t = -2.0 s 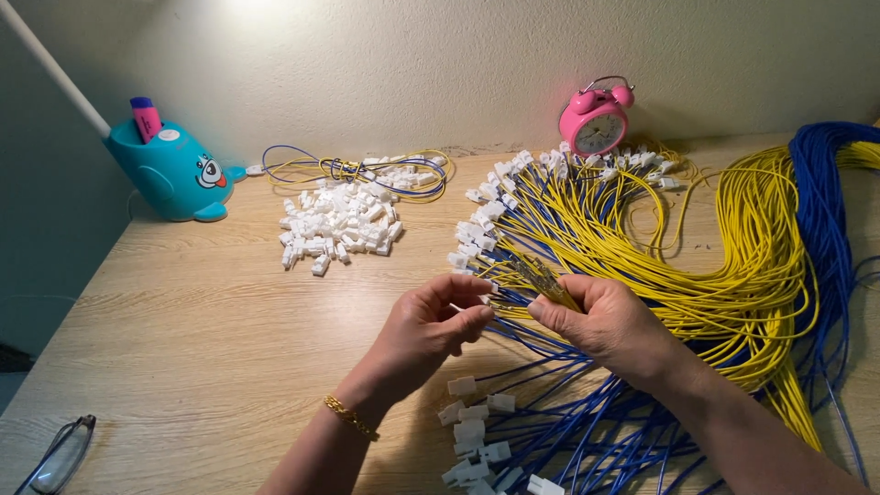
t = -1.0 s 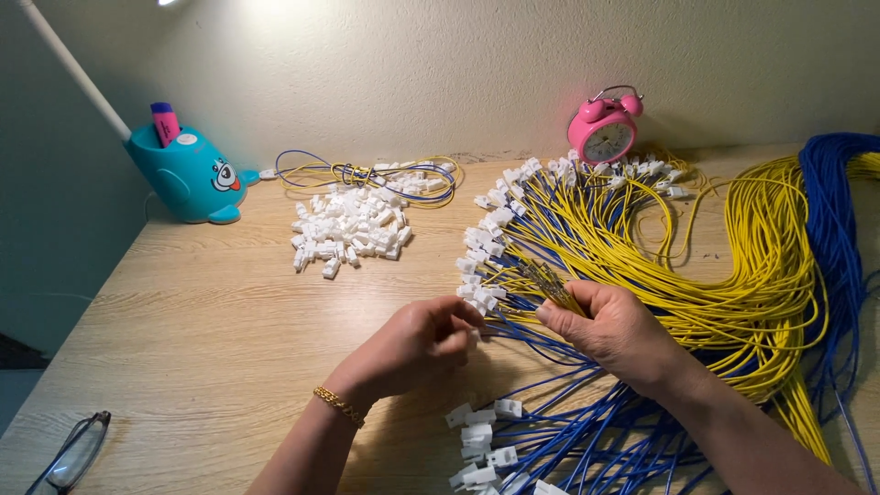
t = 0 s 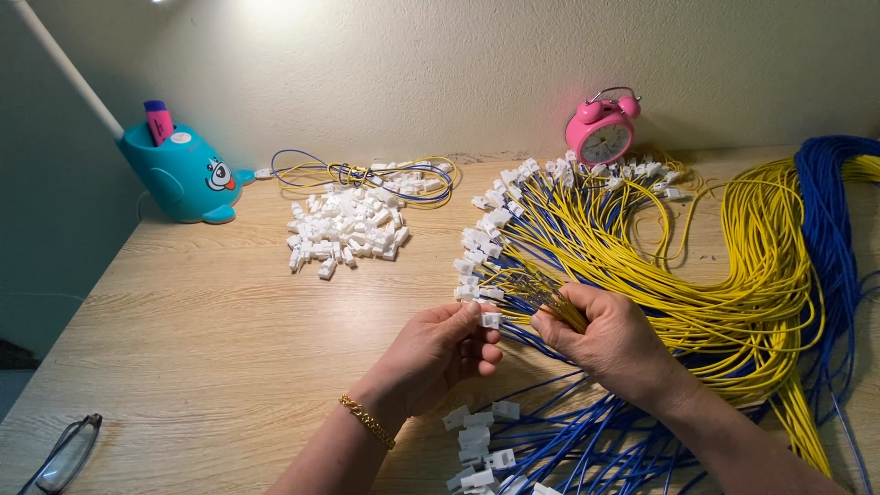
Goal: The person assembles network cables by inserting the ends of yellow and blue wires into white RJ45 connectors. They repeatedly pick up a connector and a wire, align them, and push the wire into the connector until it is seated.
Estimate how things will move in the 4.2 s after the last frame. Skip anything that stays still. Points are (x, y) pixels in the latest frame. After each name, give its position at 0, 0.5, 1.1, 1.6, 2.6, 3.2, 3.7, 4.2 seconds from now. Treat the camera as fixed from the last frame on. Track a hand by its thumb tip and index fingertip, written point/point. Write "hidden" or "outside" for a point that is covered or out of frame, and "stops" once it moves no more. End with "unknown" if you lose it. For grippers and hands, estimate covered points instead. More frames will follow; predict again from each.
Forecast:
bunch of yellow wires with metal terminals: (561, 308) (553, 317) (554, 318) (557, 315) (554, 300) (540, 318) (540, 320) (560, 298)
left hand: (479, 304)/(499, 314) (487, 307)/(506, 326) (490, 308)/(502, 327) (489, 306)/(501, 323) (476, 296)/(488, 314) (507, 316)/(501, 315) (503, 312)/(502, 322) (514, 349)/(503, 344)
right hand: (534, 321)/(557, 334) (531, 327)/(572, 343) (527, 330)/(562, 346) (529, 327)/(547, 343) (532, 310)/(553, 334) (519, 331)/(530, 350) (519, 334)/(528, 350) (531, 306)/(542, 330)

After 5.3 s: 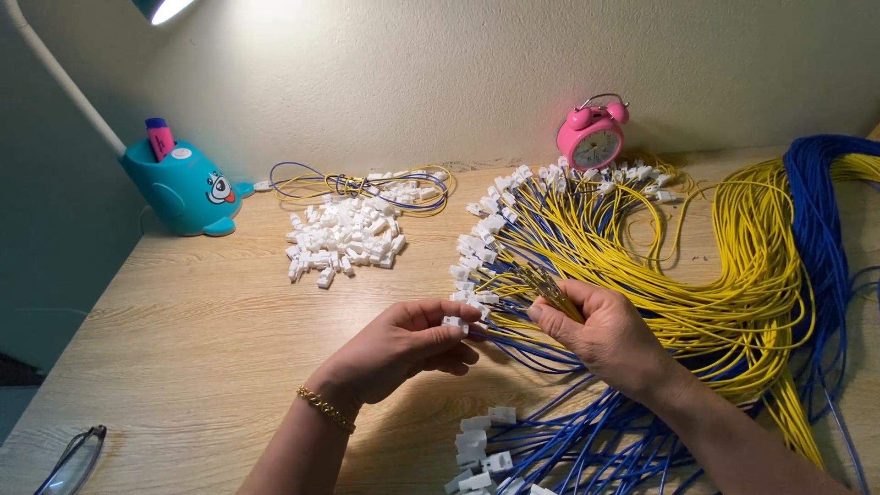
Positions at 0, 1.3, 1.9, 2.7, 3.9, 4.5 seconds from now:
bunch of yellow wires with metal terminals: (557, 297) (554, 309) (564, 302) (558, 311) (554, 297) (535, 318)
white connector on a blue wire: (455, 326) (492, 324) (490, 321) (504, 326) (473, 325) hidden
left hand: (465, 334)/(480, 320) (491, 320)/(497, 325) (485, 319)/(498, 308) (496, 326)/(499, 301) (465, 307)/(469, 300) (492, 306)/(496, 313)
right hand: (532, 312)/(528, 316) (527, 319)/(536, 330) (536, 315)/(560, 328) (533, 321)/(558, 337) (531, 310)/(529, 321) (519, 335)/(518, 348)

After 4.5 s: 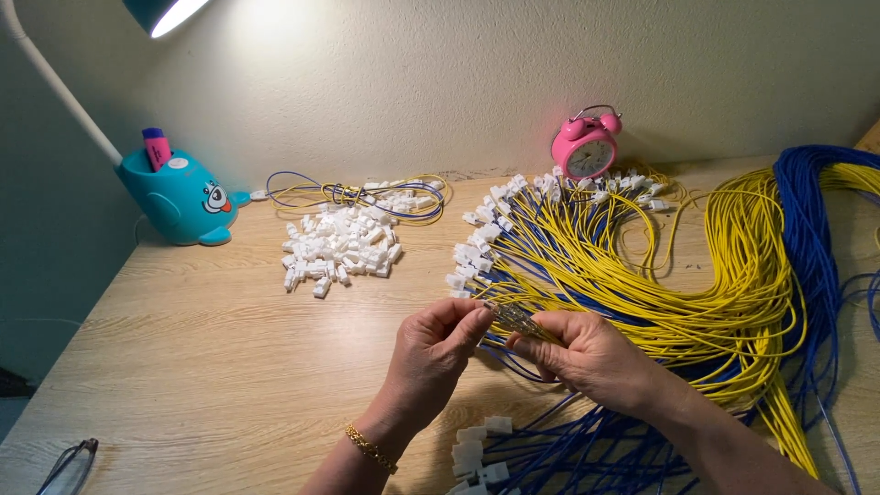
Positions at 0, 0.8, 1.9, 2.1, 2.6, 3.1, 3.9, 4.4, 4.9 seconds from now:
bunch of yellow wires with metal terminals: (531, 326) (549, 307) (560, 296) (561, 296) (560, 297) (560, 297) (561, 301) (555, 307) (554, 309)
left hand: (488, 314)/(491, 321) (492, 320)/(496, 322) (505, 430)/(496, 430) (511, 424)/(510, 418) (558, 437)/(532, 452) (534, 417)/(502, 431) (508, 390)/(507, 386) (544, 434)/(499, 449) (514, 400)/(502, 406)
right hand: (514, 343)/(514, 356) (525, 319)/(509, 314) (537, 308)/(534, 314) (537, 307)/(533, 314) (537, 308)/(531, 312) (534, 309)/(528, 313) (533, 310)/(525, 313) (529, 317)/(520, 319) (527, 322)/(519, 322)

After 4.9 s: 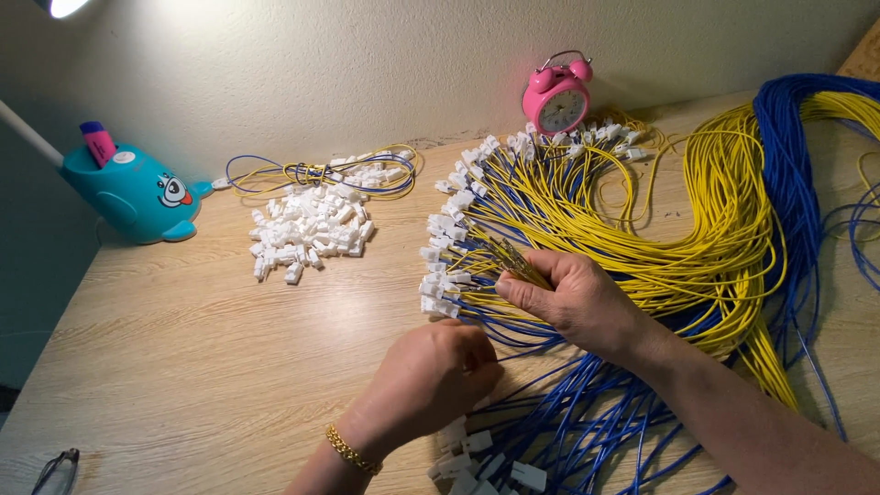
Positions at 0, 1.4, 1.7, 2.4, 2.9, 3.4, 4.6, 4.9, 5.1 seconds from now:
bunch of yellow wires with metal terminals: (527, 272) (526, 278) (526, 281) (520, 293) (529, 264) (509, 294) (520, 279) (515, 290) (509, 312)
white connector on a blue wire: hidden (456, 301) (456, 303) (483, 314) (454, 281) hidden hidden hidden hidden
left hand: (493, 368)/(482, 375) (455, 304)/(463, 282) (459, 304)/(462, 290) (475, 316)/(473, 308) (444, 289)/(444, 276) (482, 296)/(480, 305) (496, 408)/(484, 413) (511, 368)/(501, 388) (492, 332)/(485, 342)
right hand: (499, 288)/(493, 289) (502, 295)/(498, 297) (501, 298)/(527, 312) (497, 308)/(525, 323) (505, 283)/(506, 294) (489, 312)/(478, 321) (497, 292)/(490, 301) (495, 308)/(507, 331) (495, 331)/(504, 343)

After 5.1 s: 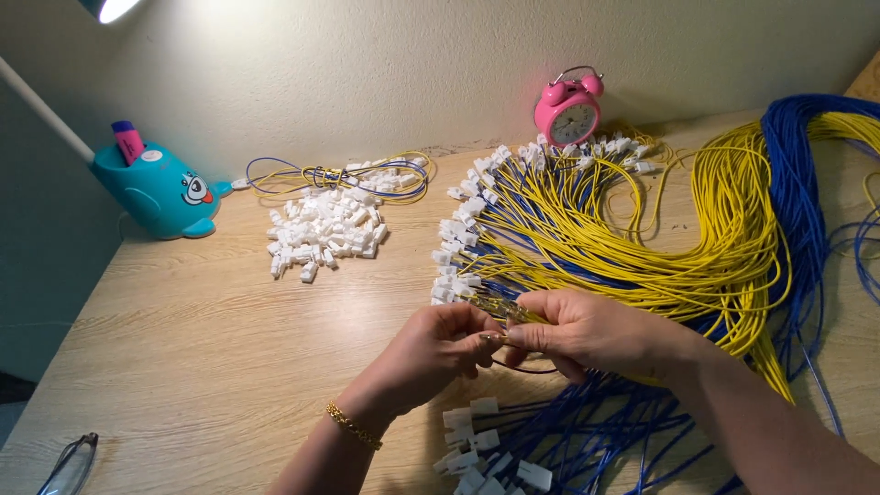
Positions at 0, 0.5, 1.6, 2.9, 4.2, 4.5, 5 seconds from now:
bunch of yellow wires with metal terminals: (520, 315) (536, 284) (534, 294) (529, 286) (515, 296) (516, 282) (569, 180)
white connector on a blue wire: (491, 337) (471, 313) (484, 318) (485, 311) (463, 320) hidden hidden
bundle of yellow and blue wires with white connectors: (513, 237) (513, 237) (513, 237) (513, 237) (513, 237) (513, 236) (526, 202)
left hand: (502, 335)/(495, 344) (464, 311)/(475, 308) (476, 305)/(485, 320) (479, 299)/(486, 313) (453, 316)/(443, 293) (447, 305)/(437, 291) (431, 297)/(427, 281)
right hand: (506, 333)/(514, 345) (514, 304)/(522, 314) (517, 315)/(540, 325) (506, 302)/(513, 310) (494, 353)/(510, 262) (512, 301)/(520, 279) (553, 216)/(572, 217)

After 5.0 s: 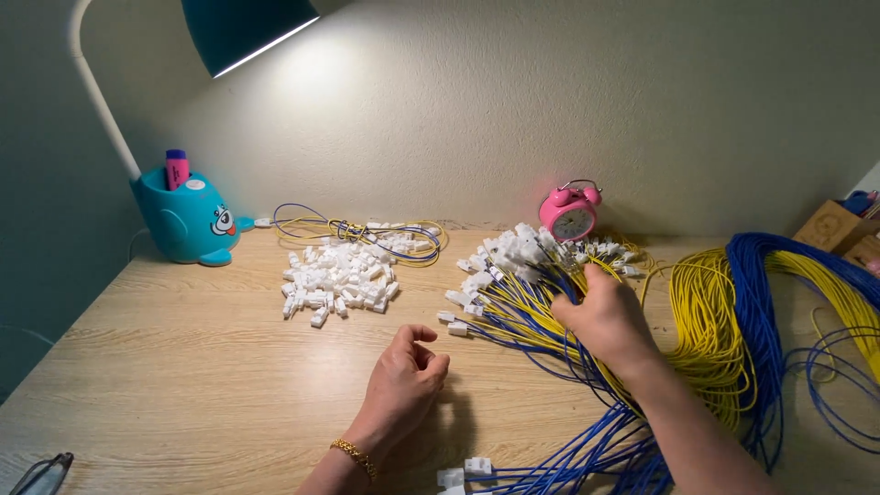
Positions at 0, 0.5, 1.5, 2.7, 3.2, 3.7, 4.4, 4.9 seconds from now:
bunch of yellow wires with metal terminals: (575, 272) (573, 283) (522, 390) (530, 363) (541, 363) (538, 368) stops
white connector on a blue wire: (478, 467) (478, 467) (478, 467) (478, 467) (487, 464) (469, 380) (484, 383) (484, 382)
left hand: (440, 359)/(437, 343) (442, 359)/(440, 347) (444, 330)/(457, 325) (494, 381)/(491, 384) (493, 475)/(482, 453) (473, 391)/(468, 375) (479, 385)/(481, 372) (479, 384)/(481, 371)
right hand: (558, 301)/(574, 305) (552, 288)/(556, 302) (517, 412)/(527, 423) (517, 370)/(525, 397) (518, 378)/(528, 391) (519, 385)/(535, 401) stops

